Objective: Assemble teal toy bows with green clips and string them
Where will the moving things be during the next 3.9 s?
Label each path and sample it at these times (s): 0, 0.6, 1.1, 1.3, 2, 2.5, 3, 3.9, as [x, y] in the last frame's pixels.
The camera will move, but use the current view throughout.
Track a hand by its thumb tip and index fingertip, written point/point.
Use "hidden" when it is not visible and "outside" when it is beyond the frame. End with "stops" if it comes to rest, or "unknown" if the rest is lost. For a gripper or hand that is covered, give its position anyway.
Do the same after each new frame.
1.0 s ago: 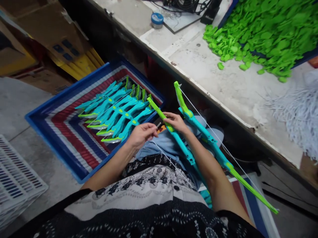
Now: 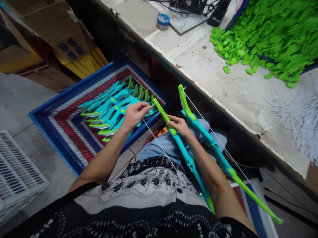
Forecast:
teal and green toy bow: [189, 162] [188, 160] [186, 161] [184, 163] [179, 153] [178, 147] [178, 150] [180, 157]
white bow string: [161, 147] [166, 144] [163, 145] [163, 146] [168, 154] [165, 143] [171, 149] [161, 148]
left hand: [151, 107]/[151, 108] [158, 104]/[156, 98] [155, 105]/[156, 100] [155, 105]/[156, 101] [146, 97]/[145, 97] [147, 97]/[146, 99] [145, 98]/[145, 97] [149, 107]/[148, 109]
right hand: [167, 123]/[165, 116] [166, 123]/[164, 116] [157, 98]/[156, 99] [158, 100]/[157, 102] [144, 106]/[144, 110] [149, 95]/[145, 97] [147, 97]/[144, 98] [151, 104]/[151, 106]

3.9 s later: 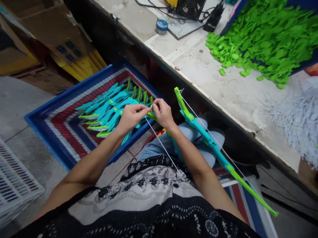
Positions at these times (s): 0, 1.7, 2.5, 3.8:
teal and green toy bow: [209, 140] [208, 142] [109, 96] [107, 94]
teal and green toy bow: [181, 155] [198, 141] [108, 105] [110, 102]
white bow string: [163, 147] [205, 122] [96, 103] hidden
left hand: [150, 108]/[150, 110] [195, 130]/[196, 130] [107, 109]/[101, 108] [107, 105]/[104, 99]
right hand: [153, 105]/[152, 107] [236, 150]/[234, 145] [179, 82]/[179, 73] unknown

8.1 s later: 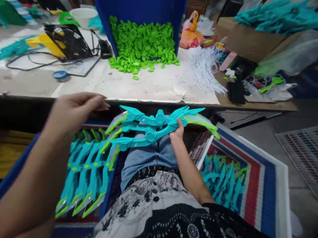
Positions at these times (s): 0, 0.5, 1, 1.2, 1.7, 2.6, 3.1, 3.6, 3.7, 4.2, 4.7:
teal and green toy bow: [159, 119] [155, 127] [158, 122] [157, 123] [157, 123] [159, 122] [164, 120] [162, 121] [162, 122] [162, 120] [163, 117]
teal and green toy bow: [155, 131] [165, 147] stops
teal and green toy bow: [149, 138] [153, 157] [147, 155] stops
handful of green clips: hidden hidden hidden [132, 65] [141, 70] [148, 83] stops
green plastic clip: hidden hidden hidden hidden hidden [166, 92] [168, 97] [163, 119] stops
left hand: [109, 100]/[110, 102] [153, 133]/[155, 118] [156, 121]/[157, 111] [128, 68]/[122, 67] [139, 69]/[134, 65] [160, 122]/[157, 114] [166, 112]/[163, 116] [166, 114]/[164, 117] [166, 116]/[164, 117] [165, 116]/[163, 117] [168, 103]/[169, 100]
right hand: [179, 118]/[175, 114] [184, 138]/[178, 139] [176, 127]/[174, 128] [167, 80]/[167, 77] [157, 66]/[159, 64] [166, 89]/[166, 92] [167, 101]/[165, 99] [164, 121]/[162, 120] [164, 122]/[163, 119] [164, 119]/[164, 114] [190, 86]/[188, 87]

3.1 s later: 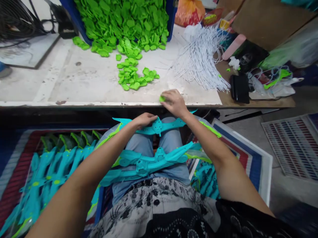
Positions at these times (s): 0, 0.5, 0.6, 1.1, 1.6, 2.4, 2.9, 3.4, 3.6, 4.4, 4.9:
green plastic clip: [162, 99] [158, 127] [158, 127] [157, 126] [158, 124] [158, 124] [158, 124] [158, 124] [158, 124] [158, 124] hidden
white bow string: hidden hidden hidden hidden hidden [216, 116] [218, 120] [216, 120] [217, 118] [154, 117] [179, 144]
left hand: [161, 118]/[157, 122] [160, 121]/[158, 123] [160, 123]/[158, 123] [159, 122]/[157, 123] [163, 108]/[163, 102] [220, 124]/[214, 126] [209, 139]/[211, 140] [212, 141]/[212, 141] [212, 141]/[212, 141] unknown
right hand: [161, 105]/[159, 101] [158, 129]/[156, 126] [158, 130]/[157, 126] [159, 126]/[158, 119] [189, 82]/[187, 83] [216, 130]/[213, 130] [217, 138]/[215, 138] [215, 138]/[214, 138] [217, 137]/[214, 138] [214, 140]/[226, 131] [150, 135]/[146, 127]

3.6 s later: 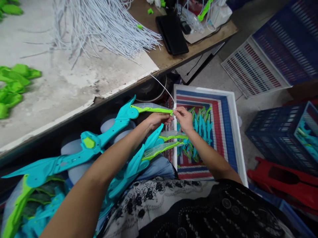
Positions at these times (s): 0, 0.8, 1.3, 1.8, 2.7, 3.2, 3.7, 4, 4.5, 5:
teal and green toy bow: [89, 144] [96, 142] [83, 153] [82, 150] [49, 170] outside outside outside outside outside
white bow string: [164, 89] [88, 131] [104, 167] [49, 189] [39, 183] [18, 214] outside outside outside outside
right hand: [174, 111]/[173, 112] [172, 114]/[179, 98] [83, 164]/[70, 158] [81, 151]/[66, 153] [83, 154]/[70, 152] outside unknown

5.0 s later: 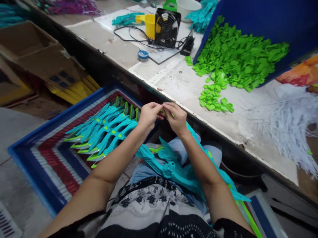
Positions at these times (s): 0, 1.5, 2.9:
white bow string: [165, 114] hidden [207, 131]
green plastic clip: hidden [214, 108] [208, 156]
left hand: [166, 106]/[164, 108] [168, 104]/[166, 106] [210, 151]/[205, 150]
right hand: [168, 109]/[161, 107] [211, 111]/[213, 104] [207, 161]/[206, 157]

